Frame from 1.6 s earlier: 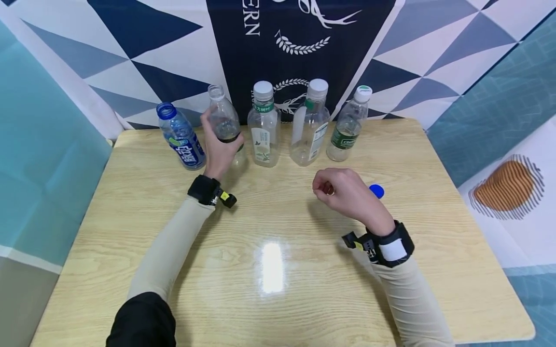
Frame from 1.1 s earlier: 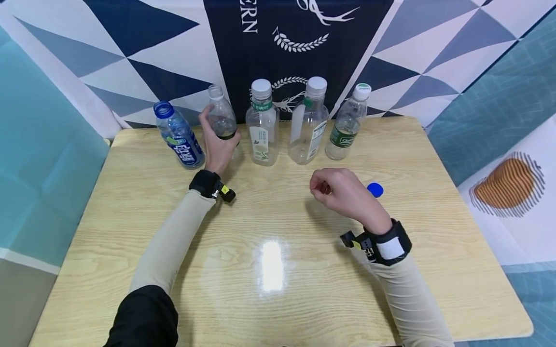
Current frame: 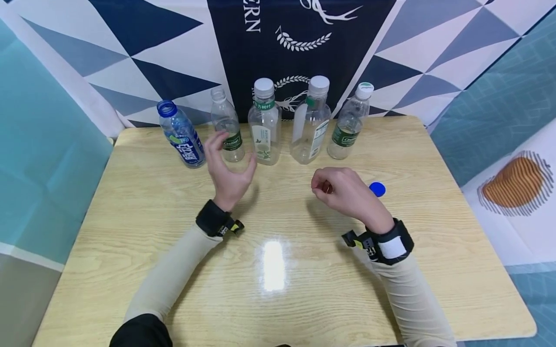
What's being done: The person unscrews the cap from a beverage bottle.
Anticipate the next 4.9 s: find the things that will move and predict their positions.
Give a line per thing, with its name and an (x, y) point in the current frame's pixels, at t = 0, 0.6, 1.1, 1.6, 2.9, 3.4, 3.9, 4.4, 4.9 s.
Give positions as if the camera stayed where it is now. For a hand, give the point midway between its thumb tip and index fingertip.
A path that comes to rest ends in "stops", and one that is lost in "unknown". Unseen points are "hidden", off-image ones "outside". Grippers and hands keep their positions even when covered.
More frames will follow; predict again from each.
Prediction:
large clear tea bottle with green neck band: (265, 128) (265, 128) (267, 121) (268, 130) (271, 185) (274, 190) stops
left hand: (250, 142) (276, 127) (278, 114) (278, 125) (295, 180) (304, 187) stops
right hand: (322, 190) (325, 190) (326, 190) (324, 189) (343, 175) (345, 178) (345, 177) (348, 172) (343, 171)

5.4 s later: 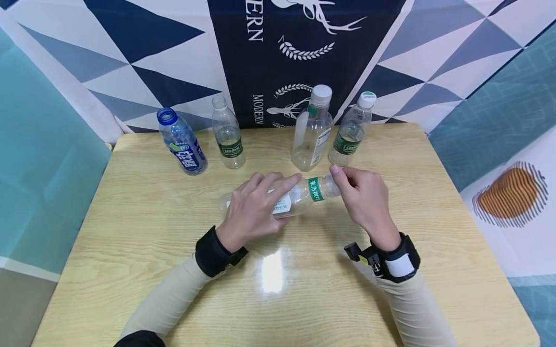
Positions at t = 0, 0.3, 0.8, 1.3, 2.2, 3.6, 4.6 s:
large clear tea bottle with green neck band: (276, 199) (275, 196) (273, 196) (273, 195) (275, 196) (278, 193) (278, 186)
plain white bottle cap: hidden hidden (333, 178) (334, 178) (339, 179) (378, 202) hidden
left hand: (304, 198) (301, 197) (300, 196) (299, 195) (301, 196) (298, 190) (292, 185)
right hand: (344, 178) (341, 179) (340, 171) (340, 176) (342, 176) (386, 206) (362, 201)

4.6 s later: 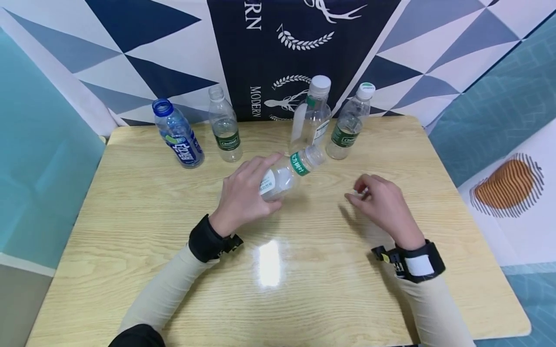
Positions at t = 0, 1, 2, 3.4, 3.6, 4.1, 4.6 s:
large clear tea bottle with green neck band: (276, 179) (258, 150) (269, 121) stops
large clear tea bottle with green neck band: (310, 122) (310, 122) (310, 122) (317, 121) (317, 121) (321, 121) (315, 147)
plain white bottle cap: (320, 85) (320, 85) (320, 85) (324, 85) (324, 85) (332, 85) (341, 116)
left hand: (291, 178) (271, 146) (280, 115) (323, 128) (325, 124) (329, 118) (323, 148)
right hand: (360, 194) (328, 170) (333, 169) (350, 162) (350, 162) (349, 163) (355, 144)

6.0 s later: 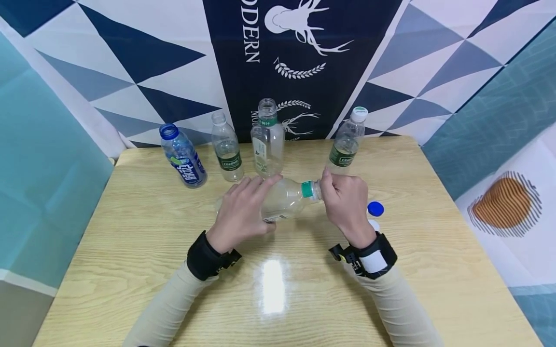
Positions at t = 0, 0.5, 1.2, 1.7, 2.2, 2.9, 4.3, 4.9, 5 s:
plain white bottle cap: hidden hidden hidden hidden hidden hidden (324, 178) (329, 175) (340, 173)
right hand: (341, 187) (341, 185) (333, 183) (332, 177) (335, 181) (331, 173) (330, 173) (336, 175) (348, 172)

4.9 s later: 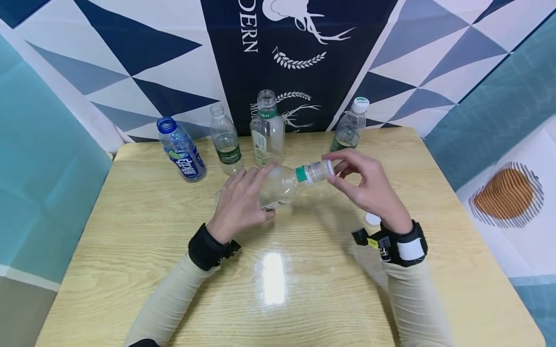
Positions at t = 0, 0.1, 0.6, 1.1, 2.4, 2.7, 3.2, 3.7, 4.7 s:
large clear tea bottle with green neck band: (268, 188) (267, 187) (268, 187) (266, 186) (315, 132) stops
plain white bottle cap: (330, 169) (341, 166) (398, 212) (395, 220) stops
small clear water bottle with green label: (347, 134) (347, 134) (347, 134) (347, 134) (347, 134) (347, 134) (347, 134) (347, 134) (361, 134)
white bottle cap with green logo: (361, 104) (361, 104) (361, 104) (361, 104) (361, 104) (361, 104) (361, 104) (361, 104) (379, 105)
left hand: (284, 189) (283, 189) (284, 189) (281, 187) (322, 133) (322, 129) (321, 128) (356, 162) (370, 136)
right hand: (337, 168) (350, 165) (403, 213) (397, 215) (366, 183) (368, 183) (368, 183) (376, 180) (372, 182)

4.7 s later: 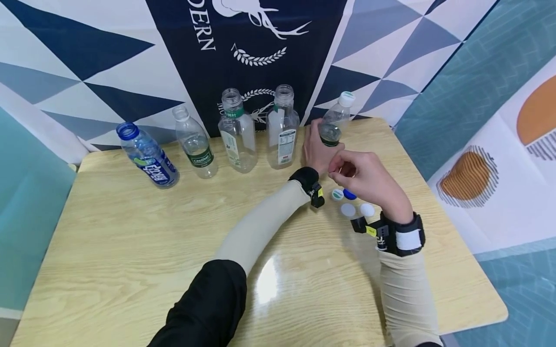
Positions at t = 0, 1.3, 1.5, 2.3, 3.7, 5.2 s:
small clear water bottle with green label: (331, 128) (273, 191) (263, 194) (259, 204) (250, 195) (247, 195)
white bottle cap with green logo: (347, 98) hidden hidden (298, 189) (292, 183) (284, 175)
left hand: (341, 130) (286, 190) (268, 190) (273, 206) (258, 194) (258, 194)
right hand: (341, 175) (328, 167) (320, 174) (314, 187) (314, 177) (301, 172)

